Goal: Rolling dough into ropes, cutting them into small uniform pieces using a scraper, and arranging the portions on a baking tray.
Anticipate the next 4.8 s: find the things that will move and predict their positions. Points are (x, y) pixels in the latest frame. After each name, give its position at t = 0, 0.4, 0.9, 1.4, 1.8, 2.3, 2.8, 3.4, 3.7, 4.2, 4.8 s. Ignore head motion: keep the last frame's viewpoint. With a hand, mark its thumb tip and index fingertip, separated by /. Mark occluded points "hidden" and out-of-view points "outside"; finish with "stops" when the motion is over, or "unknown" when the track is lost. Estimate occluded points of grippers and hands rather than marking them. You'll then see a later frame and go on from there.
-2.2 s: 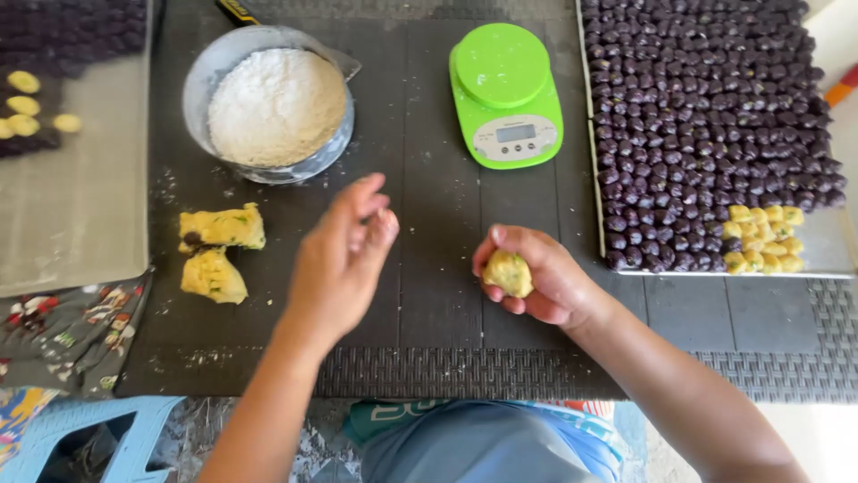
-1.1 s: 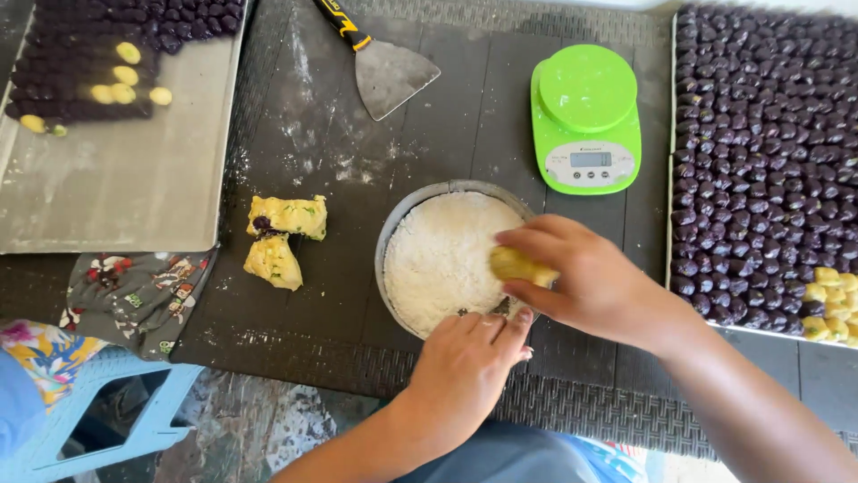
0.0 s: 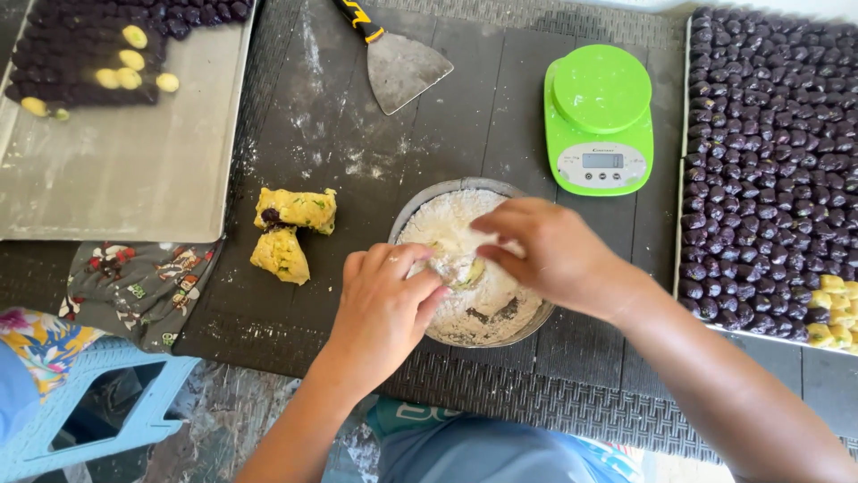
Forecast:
yellow herb dough portion: (459, 270) (461, 271) (464, 273) (461, 271) (472, 263) (487, 252) (492, 268) (493, 268) (506, 274) (510, 267) (482, 259)
left hand: (440, 291)/(435, 288) (410, 295)/(417, 282) (409, 291)/(415, 281) (439, 296)/(444, 284) (429, 296)/(435, 288) (482, 299)/(457, 239) (495, 307)/(458, 257) (449, 273)/(464, 263) (450, 296)/(466, 266) (524, 324)/(498, 250) (507, 231)/(501, 244)
right hand: (481, 248)/(472, 234) (456, 291)/(437, 262) (480, 284)/(456, 250) (470, 283)/(466, 270) (449, 274)/(452, 253) (465, 246)/(479, 230) (459, 224)/(467, 254) (490, 228)/(453, 231) (475, 264)/(474, 249) (488, 207)/(501, 241) (547, 188)/(465, 208)

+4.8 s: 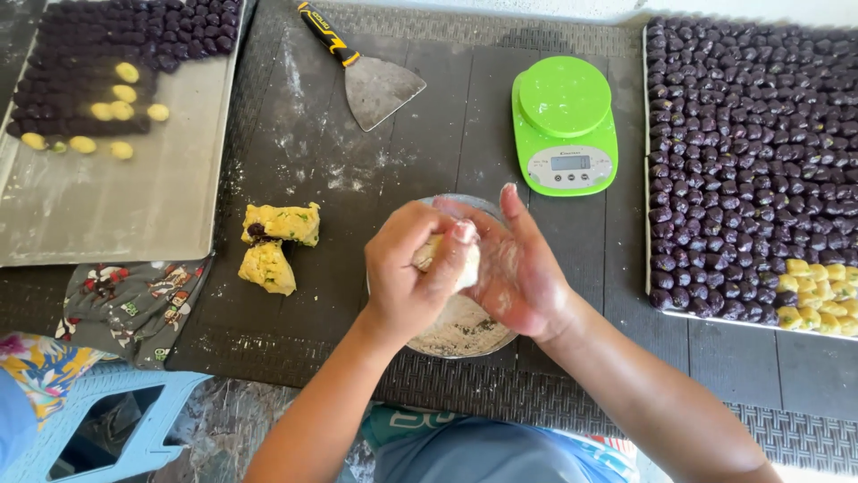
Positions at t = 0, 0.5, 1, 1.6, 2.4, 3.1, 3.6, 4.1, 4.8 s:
round metal flour pan: (449, 276) (449, 276) (449, 276) (451, 280) (322, 110) stops
yellow herb dough portion: (446, 258) (460, 268) (473, 278) (482, 263) (579, 290) (513, 317) (495, 251) (465, 223) (459, 214)
left hand: (467, 230)/(465, 243) (530, 305)/(539, 208) (462, 217)/(447, 155) (432, 354)/(445, 356) (349, 183)/(345, 163) (387, 299)/(382, 290) (366, 294)/(368, 284) (365, 293)/(366, 282) (357, 291)/(356, 278)
right hand: (509, 190)/(437, 215) (482, 203)/(437, 215) (482, 228)/(453, 219) (463, 186)/(472, 240) (566, 264)/(555, 244) (495, 400)/(485, 317) (415, 268)/(415, 207) (387, 187)/(411, 141) (379, 155)/(412, 115)

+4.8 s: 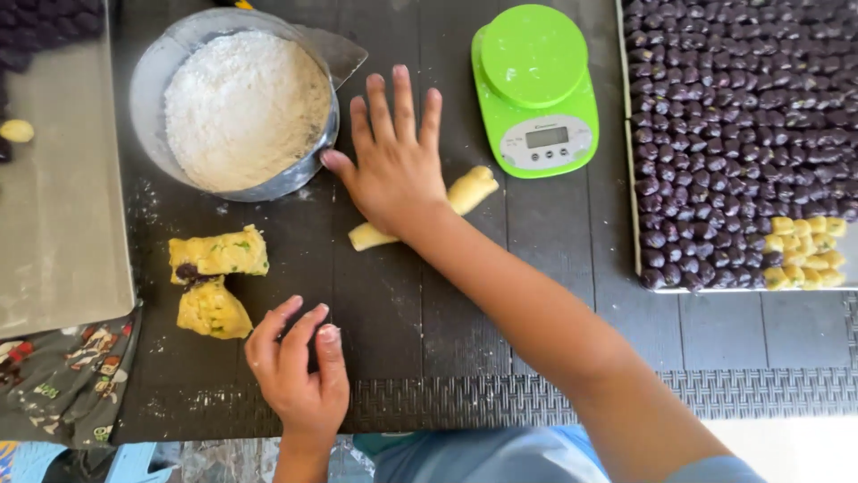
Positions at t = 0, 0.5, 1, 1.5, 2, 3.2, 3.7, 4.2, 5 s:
yellow herb dough portion: (429, 212) (465, 323) (463, 290) (472, 276) (500, 354) (504, 273) (504, 291) (509, 365) (462, 355)
scraper with black and yellow handle: (330, 51) (330, 51) (330, 51) (330, 51) (330, 51) (330, 51) (330, 51) (330, 51) (302, 49)
left hand: (326, 330)/(322, 311) (457, 374)/(423, 318) (450, 200)/(425, 159) (452, 227)/(425, 166) (498, 437)/(488, 359) (493, 224)/(477, 165) (473, 274)/(453, 200) (419, 405)/(413, 348) outside
right hand: (324, 157)/(356, 98) (502, 338)/(482, 279) (419, 201)/(415, 176) (448, 219)/(471, 149) (494, 403)/(488, 349) (502, 200)/(528, 143) (519, 261)/(564, 176) (589, 390)/(592, 328) (515, 380)/(519, 328)

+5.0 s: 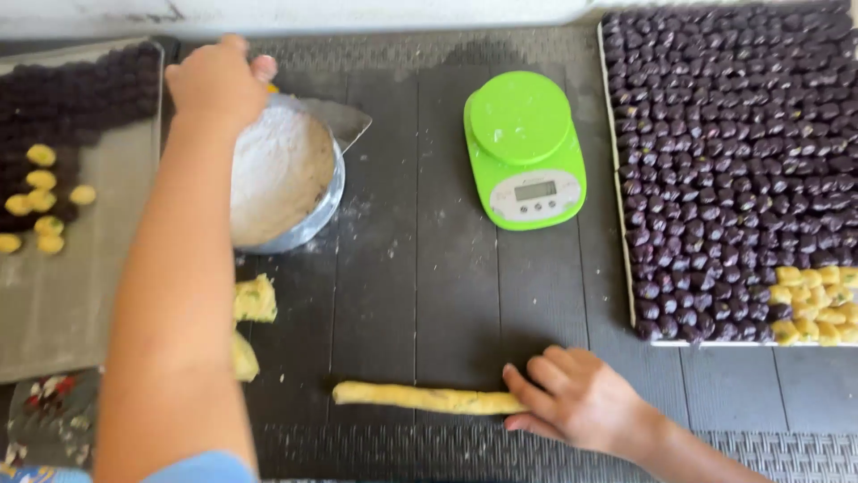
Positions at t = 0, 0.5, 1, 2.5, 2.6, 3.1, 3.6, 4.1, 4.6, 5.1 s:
yellow herb dough portion: (449, 400) (443, 392) (466, 399) (441, 390) (437, 392) (462, 383) (476, 384) (498, 378) (481, 372) (516, 382)
scraper with black and yellow handle: (319, 115) (310, 82) hidden (607, 320) (602, 365) (534, 352) (543, 320) (474, 351) (468, 301) (399, 392)
left hand: (262, 56)/(241, 56) (298, 27)/(271, 19) (525, 105)/(491, 123) (533, 409)/(539, 390) (521, 414)/(525, 389) (498, 414)/(498, 399) (472, 417)/(473, 394) (449, 412)/(441, 396) (407, 401)/(411, 388) (364, 403)/(366, 386)
right hand: (505, 427)/(509, 374) (500, 420)/(518, 384) (560, 360)/(581, 304) (572, 293)/(563, 313) (578, 346)/(552, 373) (486, 347)/(490, 365) (501, 303)/(497, 327) (418, 347)/(428, 378) (397, 337)/(398, 359) (337, 375)/(343, 394)

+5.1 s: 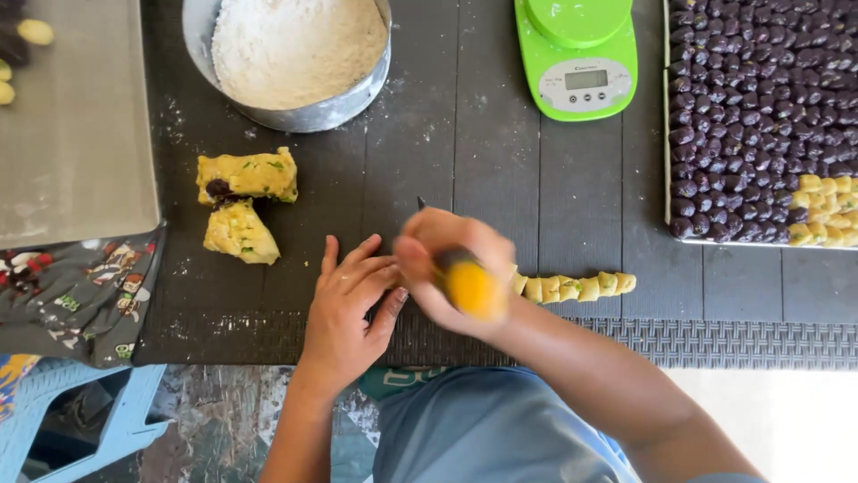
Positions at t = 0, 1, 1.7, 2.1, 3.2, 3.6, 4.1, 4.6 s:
yellow herb dough portion: (534, 288) (508, 291) stops
scraper with black and yellow handle: (453, 271) (362, 142) (340, 179) stops
green kitchen scale: (576, 48) (576, 48) (573, 49) (596, 137) (582, 140) stops
small yellow dough piece: hidden (386, 282) (374, 276) (497, 290) (595, 134) (632, 74) (632, 74) hidden
left hand: (406, 288)/(407, 273) (384, 295)/(387, 274) (375, 291)/(367, 267) (503, 305)/(500, 289) (479, 291)/(477, 266) (482, 316)/(486, 299) (571, 341)/(568, 316) (382, 291)/(395, 274)
right hand: (408, 237)/(417, 255) (339, 154)/(358, 103) outside (608, 116)/(629, 50) (706, 121)/(660, 164) (636, 145)/(634, 111) (629, 332)/(610, 320) (582, 85)/(606, 80)

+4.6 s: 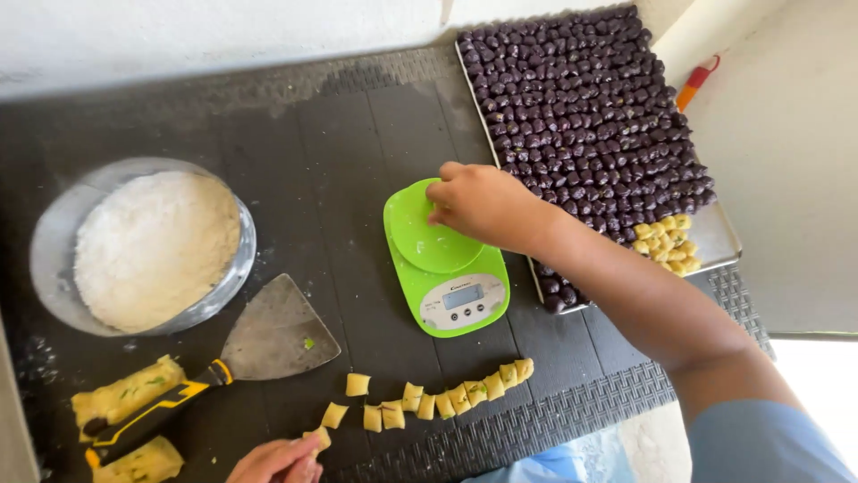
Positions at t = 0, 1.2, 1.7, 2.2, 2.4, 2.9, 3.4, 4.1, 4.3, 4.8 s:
small yellow dough piece: (318, 439) hidden hidden (304, 395) (435, 294) (463, 235) (463, 235) (507, 270) (518, 279) (485, 275)
right hand: (432, 218)/(450, 208) (606, 372)/(591, 351) (761, 216)/(735, 239) (750, 232)/(735, 271) (739, 222)/(722, 257) (689, 237)/(697, 239) (534, 460)/(504, 437) (455, 242)/(434, 230) (493, 295)/(497, 276) (609, 287)/(626, 319)

